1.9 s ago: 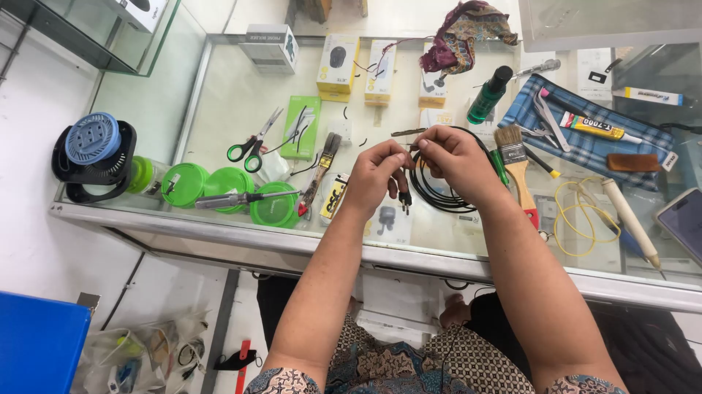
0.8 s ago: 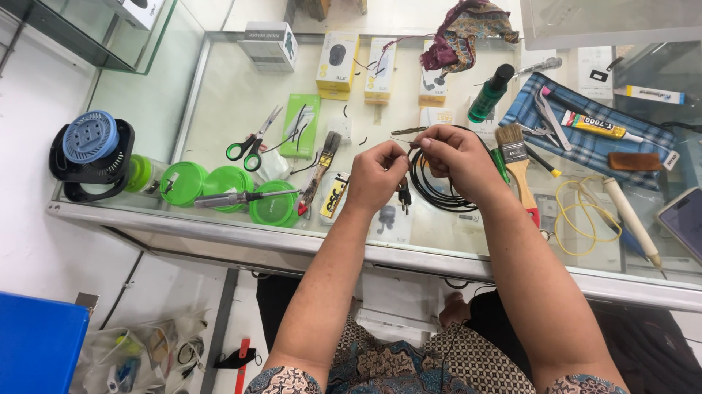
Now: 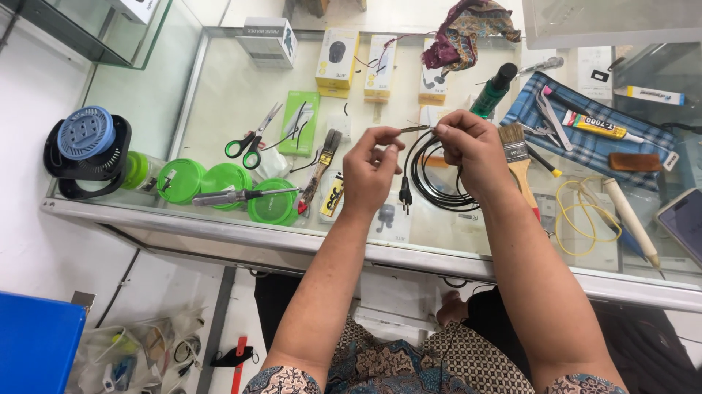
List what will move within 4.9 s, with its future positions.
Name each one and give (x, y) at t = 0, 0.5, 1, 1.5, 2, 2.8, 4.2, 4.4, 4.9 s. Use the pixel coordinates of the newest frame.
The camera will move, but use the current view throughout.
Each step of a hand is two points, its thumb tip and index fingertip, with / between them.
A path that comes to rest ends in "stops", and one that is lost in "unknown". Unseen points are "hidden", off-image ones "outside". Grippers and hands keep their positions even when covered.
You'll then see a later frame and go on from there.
left hand: (392, 149)/(400, 131) (421, 147)/(421, 142) (401, 151)/(402, 163) (420, 150)/(416, 122) (407, 138)/(415, 152) (413, 140)/(417, 119) (417, 140)/(416, 121) (419, 140)/(417, 130) (406, 144)/(410, 152)
right hand: (439, 129)/(440, 131) (437, 132)/(436, 134) (417, 138)/(415, 135) (435, 124)/(436, 129) (426, 129)/(427, 131) (434, 127)/(433, 129) (429, 126)/(429, 132) (428, 129)/(428, 134) (420, 132)/(417, 130)

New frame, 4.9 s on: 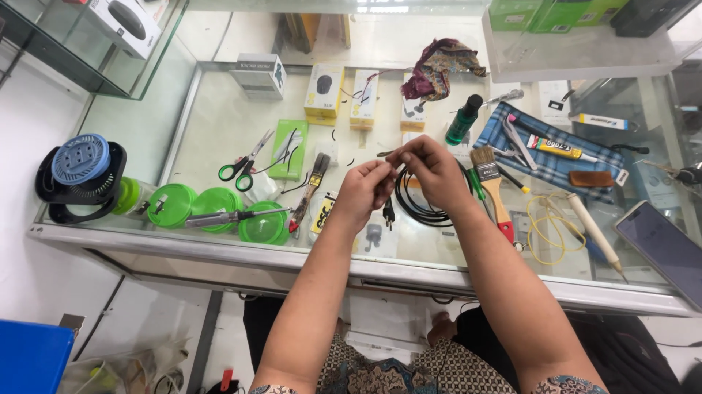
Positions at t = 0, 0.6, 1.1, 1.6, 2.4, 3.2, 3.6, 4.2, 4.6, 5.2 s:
left hand: (390, 165)/(394, 173) (400, 162)/(397, 156) (382, 165)/(385, 174) (394, 164)/(396, 147) (378, 158)/(389, 164) (391, 161)/(393, 161) (388, 162)/(394, 152) (378, 167)/(383, 176) (388, 166)/(388, 149) (393, 169)/(394, 172)

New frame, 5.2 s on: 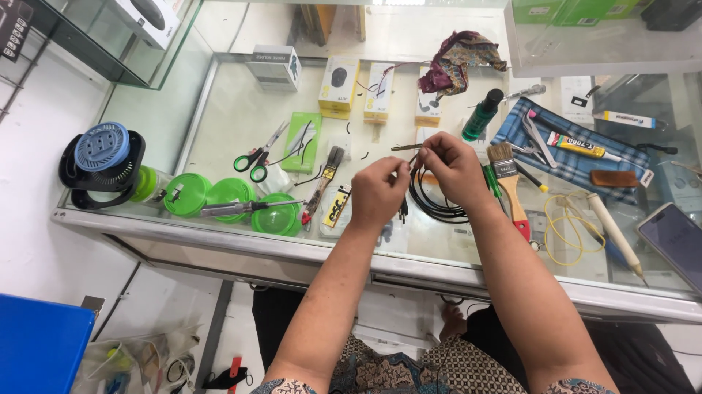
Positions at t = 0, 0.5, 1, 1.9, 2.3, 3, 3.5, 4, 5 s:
left hand: (407, 164)/(408, 167) (386, 161)/(385, 150) (410, 153)/(412, 144) (401, 154)/(405, 137) (403, 150)/(403, 152) (407, 155)/(404, 139) (392, 149)/(389, 168) (406, 153)/(406, 140) (403, 155)/(404, 149)
right hand: (420, 151)/(418, 153) (425, 147)/(426, 149) (427, 139)/(425, 145) (428, 139)/(426, 143) (421, 143)/(419, 146) (423, 142)/(421, 143) (414, 149)/(410, 148) stops

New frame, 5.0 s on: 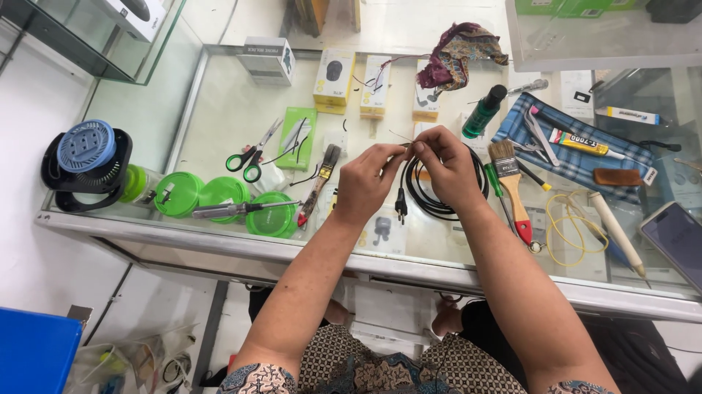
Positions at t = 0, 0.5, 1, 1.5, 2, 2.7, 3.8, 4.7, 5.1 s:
left hand: (404, 154)/(406, 148) (394, 150)/(390, 173) (401, 151)/(400, 149) (383, 146)/(382, 178) (398, 153)/(398, 159) (399, 151)/(402, 153) (364, 117)/(374, 125) (380, 131)/(384, 128) (398, 141)/(400, 142)
right hand: (414, 144)/(413, 142) (411, 148)/(408, 148) (415, 143)/(414, 144) (412, 147)/(411, 147) (412, 145)/(410, 146) (412, 146)/(410, 146) (432, 142)/(430, 130) (549, 124)/(559, 110) (545, 234)/(543, 224)

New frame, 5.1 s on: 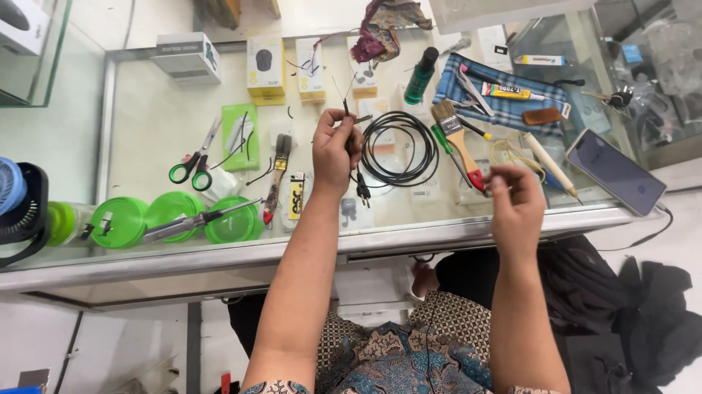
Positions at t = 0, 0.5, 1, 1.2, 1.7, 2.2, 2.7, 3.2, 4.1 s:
coiled black power cord: (399, 149) (403, 151) (387, 160) (386, 163) (395, 161) (392, 165) (396, 157) stops
small brass metal strip: (332, 158) (332, 158) (332, 158) (332, 158) (327, 156) (390, 108) (399, 99) (396, 109) (392, 115)
left hand: (347, 118)/(349, 119) (371, 134)/(374, 134) (386, 172)/(391, 171) (392, 180)/(395, 175) (312, 174)/(315, 170) (344, 145)/(352, 139) (358, 121)/(367, 129) (359, 122)/(364, 132) (366, 121)/(372, 131)
right hand: (495, 178)/(493, 169) (432, 199)/(428, 198) (434, 200)/(431, 196) (433, 196)/(429, 192) (332, 166)/(330, 154) (392, 118)/(388, 109) (405, 109)/(401, 98) (402, 113)/(395, 102) (396, 118)/(393, 107)

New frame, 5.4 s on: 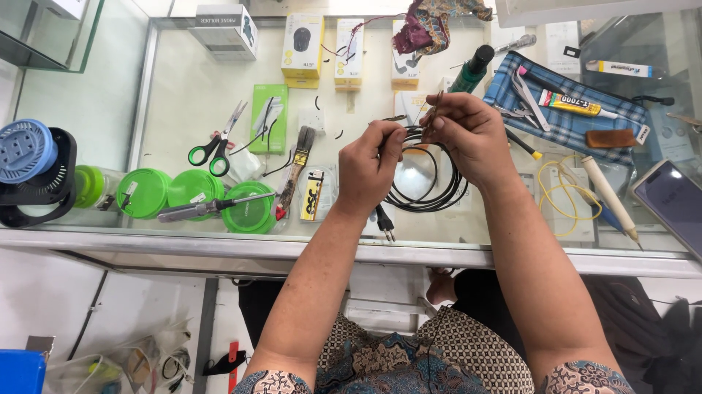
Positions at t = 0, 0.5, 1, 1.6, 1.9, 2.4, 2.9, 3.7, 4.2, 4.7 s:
small brass metal strip: (432, 114) (425, 121) (422, 119) (420, 118) (422, 116) (424, 115) (419, 115) stops
left hand: (399, 131)/(404, 137) (399, 129)/(404, 134) (408, 134)/(405, 132) (411, 135)/(406, 133) (410, 136)/(408, 131) (415, 138)/(413, 130) (417, 135)/(417, 125) (415, 136)/(416, 126) (411, 136)/(413, 129) (405, 135)/(410, 130)
right hand: (435, 122)/(431, 100) (431, 128)/(433, 107) (422, 130)/(428, 114) (420, 129)/(426, 120) (436, 119)/(436, 113) (435, 110)/(457, 92) (427, 116)/(432, 109) (427, 117)/(427, 111) (429, 121)/(443, 105) (423, 119)/(431, 104)

